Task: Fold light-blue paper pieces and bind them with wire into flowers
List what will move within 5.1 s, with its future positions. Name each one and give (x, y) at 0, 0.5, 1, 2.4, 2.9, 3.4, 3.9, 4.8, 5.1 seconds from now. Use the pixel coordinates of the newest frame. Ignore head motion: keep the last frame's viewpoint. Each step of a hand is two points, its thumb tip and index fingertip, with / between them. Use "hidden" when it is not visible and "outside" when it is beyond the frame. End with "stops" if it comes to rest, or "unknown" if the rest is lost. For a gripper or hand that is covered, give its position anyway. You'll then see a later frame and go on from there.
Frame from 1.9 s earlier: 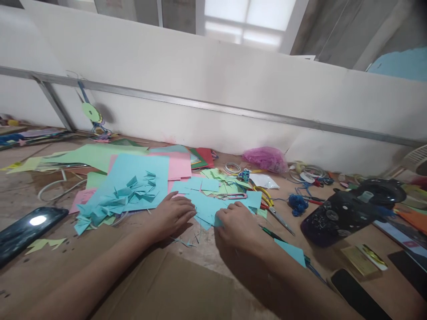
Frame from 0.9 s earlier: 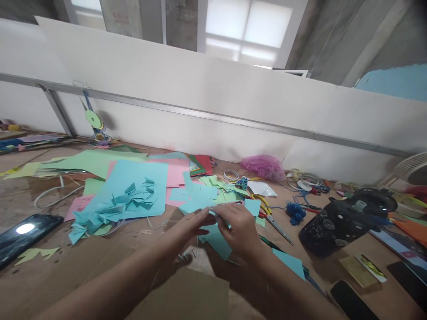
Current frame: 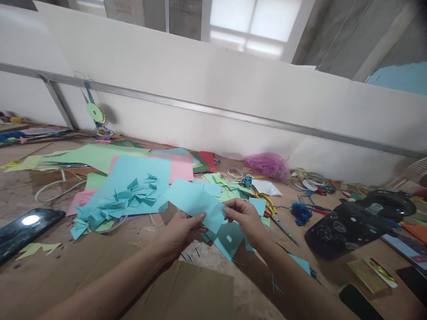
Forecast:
light-blue paper piece: (193, 202) (199, 206) (203, 206) (203, 207) (200, 203) (199, 202) (195, 199) (207, 207) (209, 204)
left hand: (209, 214)/(211, 214) (208, 212)/(211, 207) (210, 214)/(219, 210) (218, 218)/(214, 210) (208, 212)/(208, 206) (208, 211)/(206, 202) (213, 216)/(210, 214) stops
right hand: (225, 209)/(223, 208) (220, 224)/(213, 218) (222, 211)/(227, 212) (219, 214)/(227, 215) (219, 214)/(224, 212) (220, 212)/(222, 212) (217, 218)/(219, 214) (220, 214)/(225, 214) (219, 216)/(223, 216)

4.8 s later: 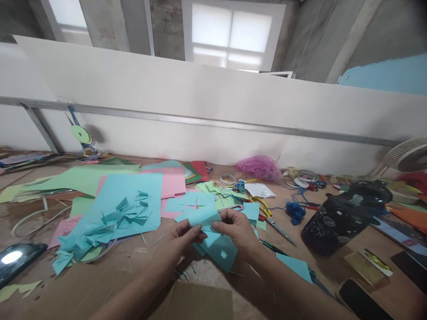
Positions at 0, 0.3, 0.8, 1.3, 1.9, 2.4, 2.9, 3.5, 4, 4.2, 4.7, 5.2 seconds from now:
light-blue paper piece: (199, 219) (201, 216) (200, 218) (200, 218) (199, 220) (193, 212) (200, 220) (206, 220) (207, 226) (212, 231) (214, 232) (214, 241)
left hand: (203, 225)/(206, 227) (203, 226)/(205, 227) (202, 225)/(203, 227) (203, 227)/(205, 227) (204, 228)/(203, 233) (195, 219)/(192, 226) (206, 231)/(205, 239) (202, 224)/(203, 230) (203, 226)/(202, 232) (207, 229)/(202, 235) (206, 231)/(199, 239) (203, 230)/(201, 236)
right hand: (212, 225)/(218, 224) (210, 227)/(215, 227) (209, 226)/(216, 228) (210, 227)/(217, 227) (207, 232)/(212, 231) (214, 221)/(219, 225) (210, 229)/(214, 226) (212, 225)/(218, 224) (212, 227)/(214, 223) (211, 229)/(210, 217) (213, 229)/(213, 220) (216, 229)/(216, 222)

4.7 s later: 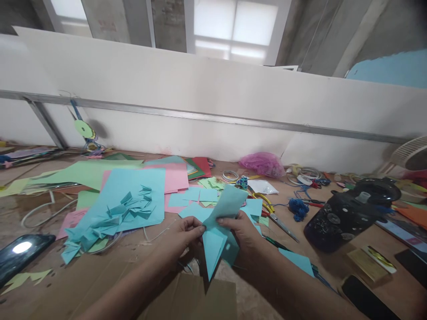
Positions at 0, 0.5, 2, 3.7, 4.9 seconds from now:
light-blue paper piece: (218, 227) (217, 235) (211, 228) (221, 215) (223, 213)
left hand: (209, 225)/(203, 233) (207, 225)/(204, 230) (202, 214)/(201, 224) (207, 223)/(203, 234) (207, 219)/(204, 234)

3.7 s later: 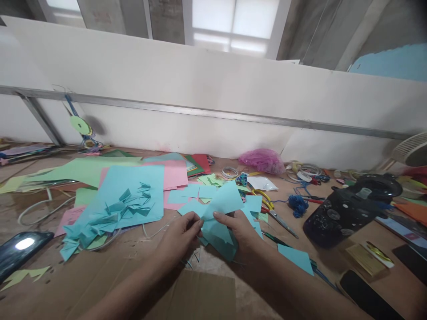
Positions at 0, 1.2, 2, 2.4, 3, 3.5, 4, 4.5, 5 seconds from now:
light-blue paper piece: (220, 212) (222, 209) (218, 209) (215, 204) (221, 209) (220, 208) (214, 209) (216, 239) (225, 217)
left hand: (206, 219)/(202, 231) (206, 216)/(203, 230) (204, 215)/(200, 230) (202, 212)/(198, 226) (206, 218)/(200, 235) (208, 216)/(203, 231) (203, 218)/(193, 230) (209, 227)/(197, 236) (211, 218)/(198, 227)
right hand: (215, 215)/(216, 211) (217, 212)/(214, 210) (214, 214)/(214, 213) (211, 218)/(217, 221) (214, 216)/(212, 213) (215, 215)/(212, 215) (227, 199)/(227, 202) (212, 229)/(210, 223) (242, 189)/(241, 196)

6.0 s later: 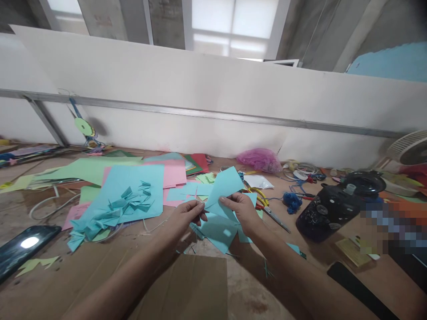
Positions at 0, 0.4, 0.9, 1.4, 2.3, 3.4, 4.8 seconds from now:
light-blue paper piece: (222, 193) (222, 193) (219, 197) (221, 196) (225, 192) (216, 213) (219, 188)
left hand: (207, 202)/(206, 214) (209, 204)/(207, 215) (212, 208)/(207, 218) (209, 204)/(207, 218) (205, 200)/(207, 211) (207, 211)/(199, 221) (207, 202)/(206, 213)
right hand: (220, 198)/(224, 204) (218, 199)/(222, 206) (214, 204)/(220, 213) (217, 202)/(218, 206) (221, 198)/(219, 198) (217, 209)/(213, 202) (218, 202)/(224, 205)

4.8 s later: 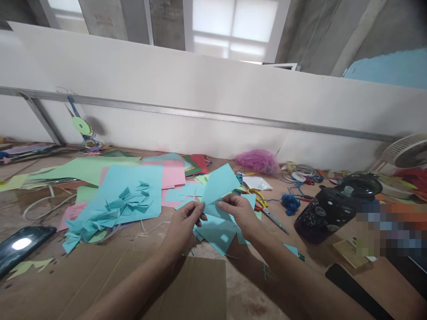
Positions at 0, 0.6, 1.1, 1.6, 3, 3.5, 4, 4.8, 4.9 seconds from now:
light-blue paper piece: (218, 189) (219, 191) (218, 207) (216, 194) (203, 190) (196, 186) (199, 186) stops
small red-handled snips: hidden hidden hidden hidden (224, 203) (225, 194) (224, 197) stops
left hand: (206, 203)/(205, 214) (209, 207)/(206, 218) (200, 200)/(208, 225) (202, 202)/(199, 207) (198, 201)/(195, 202) (191, 196)/(190, 198) (193, 197)/(192, 198) (196, 199)/(195, 199) (196, 199)/(195, 199)
right hand: (218, 203)/(223, 207) (218, 203)/(222, 208) (217, 208)/(216, 210) (224, 201)/(219, 196) (233, 204)/(225, 203) (229, 200)/(223, 200) (225, 195)/(223, 207) (224, 196)/(219, 207) (224, 196)/(219, 207)

